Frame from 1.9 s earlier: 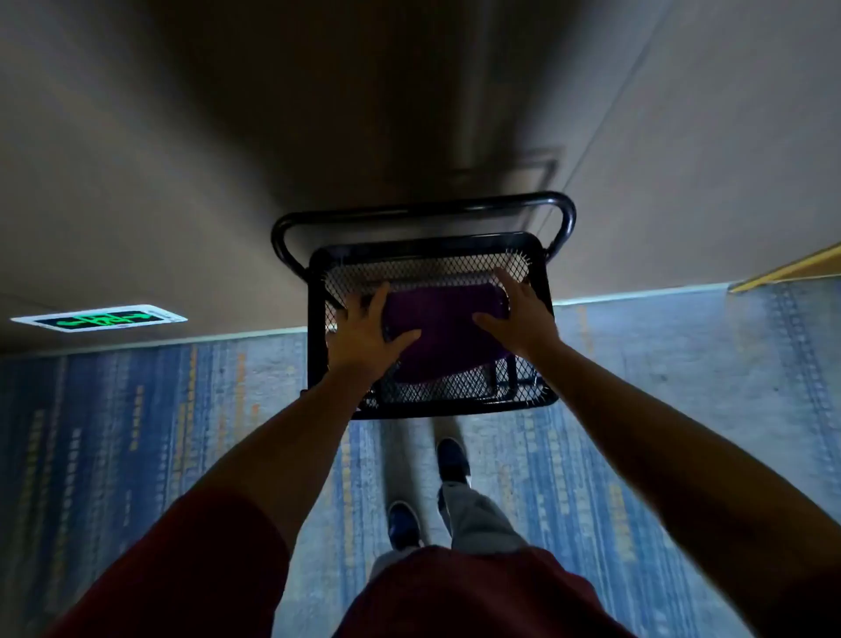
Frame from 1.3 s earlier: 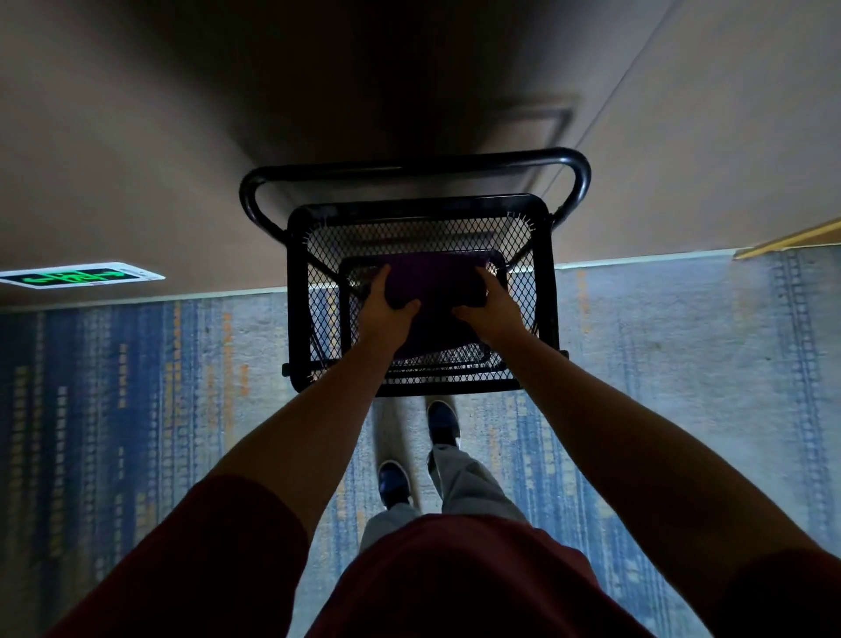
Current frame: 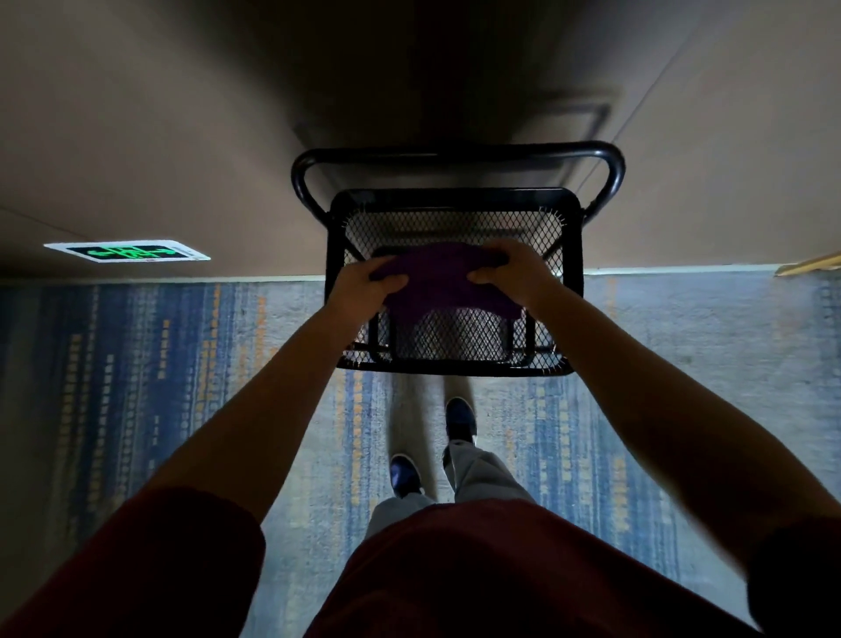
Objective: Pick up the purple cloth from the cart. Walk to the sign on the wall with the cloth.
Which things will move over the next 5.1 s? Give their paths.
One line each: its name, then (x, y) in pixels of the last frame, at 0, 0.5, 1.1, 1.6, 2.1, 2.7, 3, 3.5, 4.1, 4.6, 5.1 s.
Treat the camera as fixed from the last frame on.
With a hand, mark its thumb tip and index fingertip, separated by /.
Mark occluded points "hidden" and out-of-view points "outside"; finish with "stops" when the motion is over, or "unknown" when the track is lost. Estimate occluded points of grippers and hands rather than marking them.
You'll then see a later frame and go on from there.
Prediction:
purple cloth: (444, 279) (290, 304) outside outside outside outside outside outside outside outside outside
left hand: (402, 282)/(397, 262) (224, 297)/(201, 269) outside outside outside outside outside outside outside outside outside
right hand: (470, 280)/(477, 250) (339, 271)/(334, 231) outside outside outside outside outside outside outside outside outside

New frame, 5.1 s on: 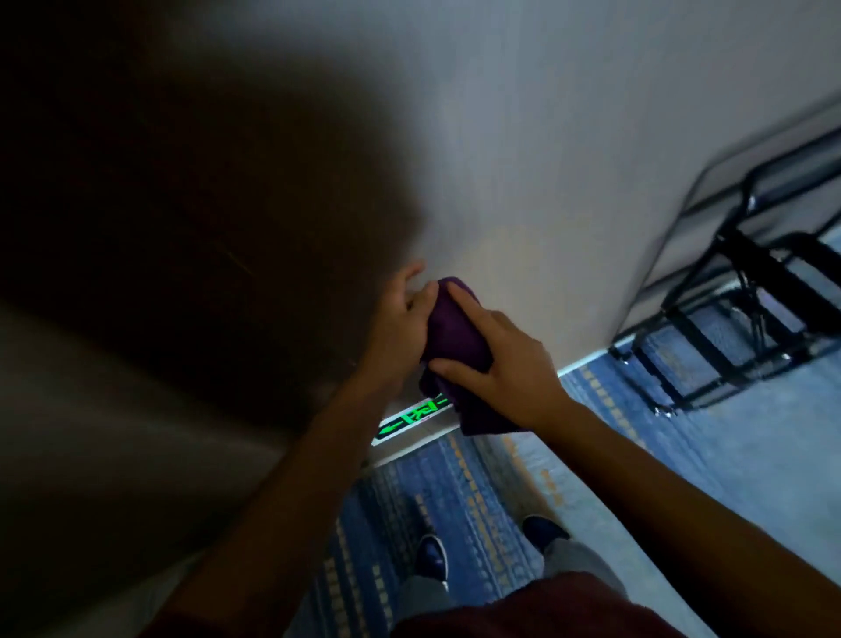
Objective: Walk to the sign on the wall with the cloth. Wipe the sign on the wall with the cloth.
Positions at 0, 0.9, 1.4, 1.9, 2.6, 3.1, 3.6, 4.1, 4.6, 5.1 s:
purple cloth: (460, 349) (452, 590) (394, 633) (379, 520) (403, 491) (396, 462) (401, 445) (404, 420) (398, 418) (367, 435)
left hand: (429, 285)/(426, 263) (458, 578)/(460, 476) (410, 583)/(436, 533) (390, 487)/(412, 463) (405, 470)/(417, 453) (366, 432)/(377, 426) (372, 424)/(382, 409) (378, 415)/(394, 397) (389, 414)/(405, 398) (393, 406)/(407, 395)
right hand: (434, 364)/(454, 283) (484, 595)/(513, 555) (415, 614)/(467, 587) (391, 496)/(423, 483) (408, 480)/(423, 468) (403, 459)/(420, 451) (413, 447)/(430, 441) (415, 419)/(425, 412) (405, 415)/(423, 407) (373, 428)/(386, 421)

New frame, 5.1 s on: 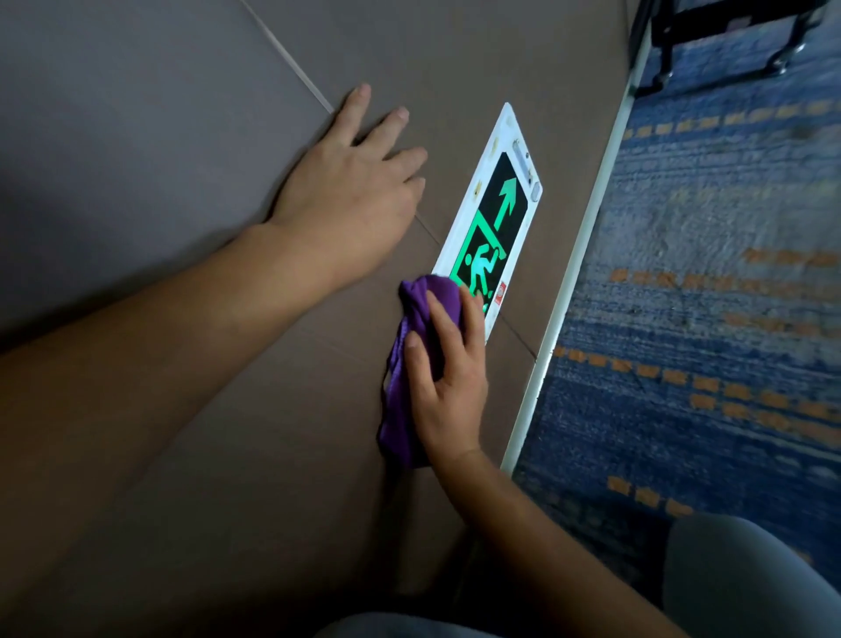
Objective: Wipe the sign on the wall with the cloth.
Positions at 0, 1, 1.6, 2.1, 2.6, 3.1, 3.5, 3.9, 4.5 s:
purple cloth: (414, 366) (448, 280) (432, 330) (459, 256) (445, 269) (471, 234) (482, 208) (497, 187) (511, 210)
left hand: (403, 207)/(415, 166) (400, 207)/(412, 189) (398, 206)/(415, 187) (408, 189)/(415, 176) (423, 148)/(433, 131) (432, 142)/(438, 112) (454, 119)/(460, 101) (465, 116)/(472, 97) (458, 122)/(466, 110)
right hand: (413, 336)/(428, 299) (455, 240)/(462, 209) (434, 293)/(439, 258) (461, 224)/(476, 187) (450, 243)/(464, 204) (474, 198)/(492, 165) (485, 163)/(501, 131) (515, 125)/(516, 116) (527, 153)/(523, 146)

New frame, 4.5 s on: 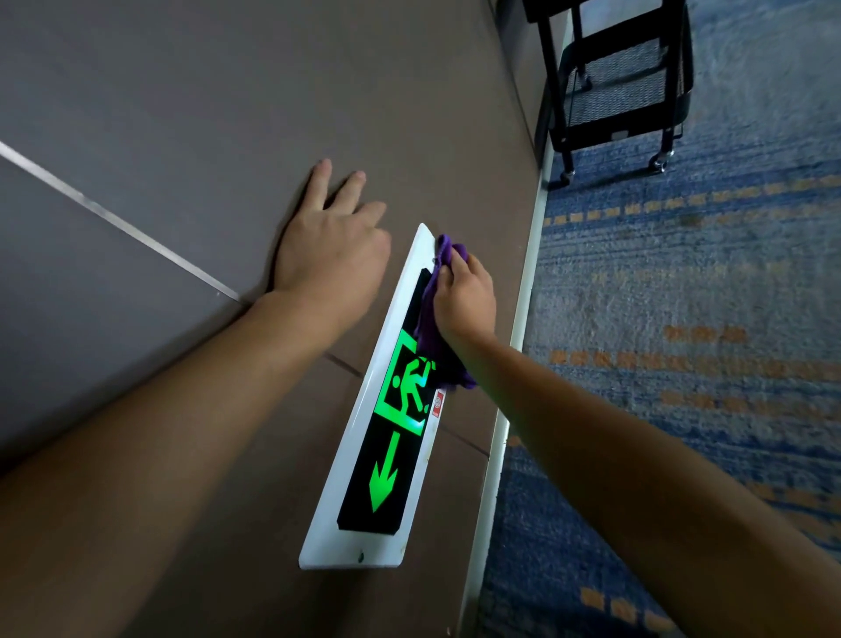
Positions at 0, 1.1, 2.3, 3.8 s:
purple cloth: (440, 316) (439, 308) (457, 358) (471, 330)
left hand: (369, 252)/(378, 236) (379, 255)/(387, 240) (382, 260)/(392, 231) (403, 265)/(391, 244)
right hand: (448, 264)/(445, 254) (447, 256)/(445, 235) (463, 315)/(467, 291) (470, 276)/(459, 263)

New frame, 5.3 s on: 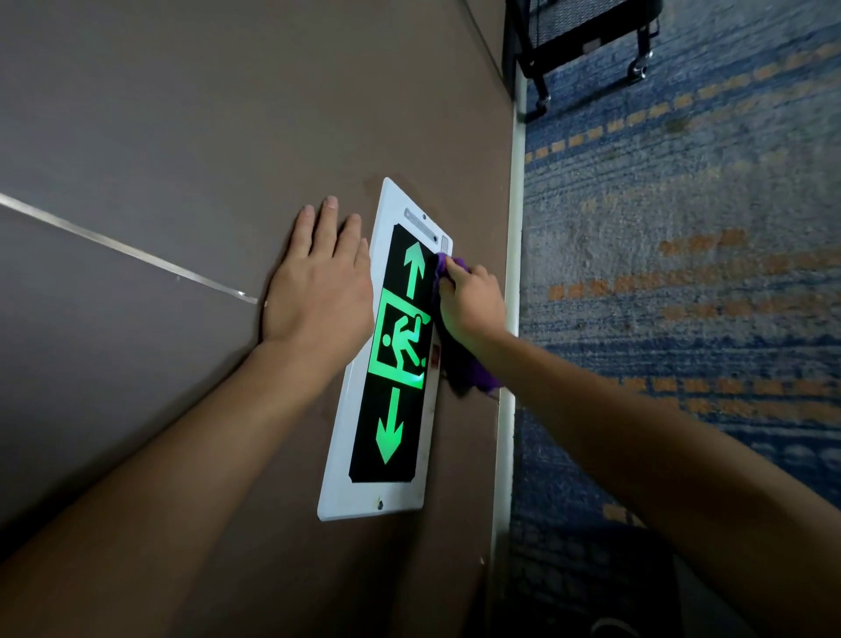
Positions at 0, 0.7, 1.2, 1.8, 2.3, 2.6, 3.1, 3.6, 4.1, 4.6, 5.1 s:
purple cloth: (460, 332) (450, 420) (449, 399) (445, 442) (432, 494) (445, 425) (432, 493) (408, 561) (379, 559) (447, 540) (452, 296)
left hand: (362, 283)/(357, 226) (356, 294)/(346, 242) (348, 307)/(341, 256) (357, 346)/(357, 289) (343, 364)/(353, 307) (336, 370)/(352, 313) (336, 374)/(347, 317) (318, 377)/(343, 339) (326, 365)/(343, 334) (335, 360)/(353, 339) (320, 308)/(327, 275)
right hand: (447, 273)/(443, 262) (433, 387)/(436, 357) (437, 343)/(439, 322) (433, 384)/(436, 372) (423, 456)/(427, 427) (437, 374)/(437, 354) (425, 455)/(426, 429) (407, 549)/(413, 508) (375, 540)/(379, 491) (444, 501)/(445, 463) (467, 239)/(454, 253)

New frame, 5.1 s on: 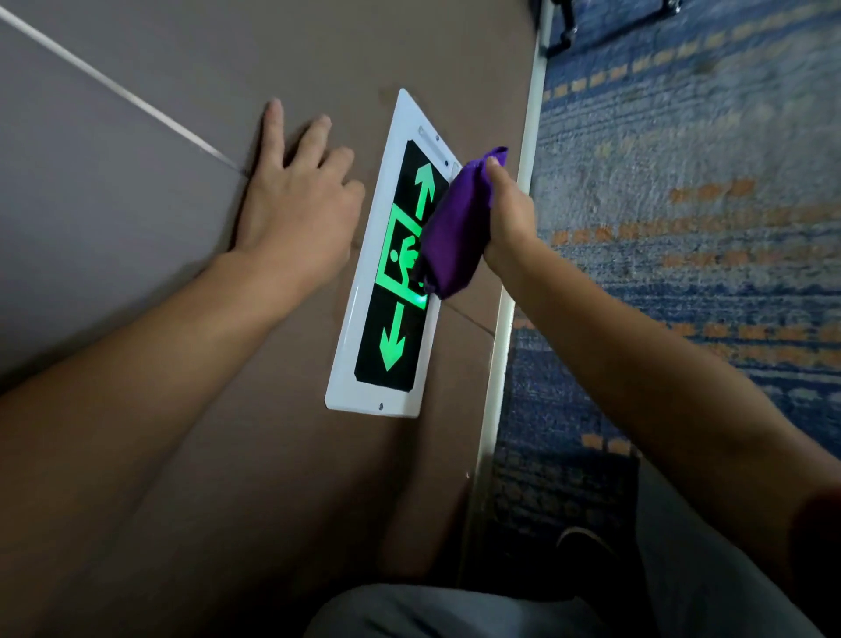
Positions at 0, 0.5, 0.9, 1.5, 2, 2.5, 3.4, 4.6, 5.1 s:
purple cloth: (460, 224) (427, 174) (417, 270) (384, 289) (435, 185) (404, 319) (426, 200) (460, 240) (488, 211)
left hand: (333, 214)/(340, 183) (358, 150)/(353, 134) (354, 160)/(354, 140) (345, 158)/(345, 142) (353, 156)/(351, 142) (358, 172)/(356, 150) (382, 165)/(364, 150) (367, 160)/(374, 156) (421, 164)/(412, 137)
right hand: (480, 164)/(466, 179) (430, 145)/(443, 125) (412, 256)/(434, 221) (370, 290)/(399, 244) (430, 158)/(444, 135) (389, 330)/(407, 282) (419, 180)/(425, 148) (465, 201)/(459, 183) (479, 176)/(516, 88)

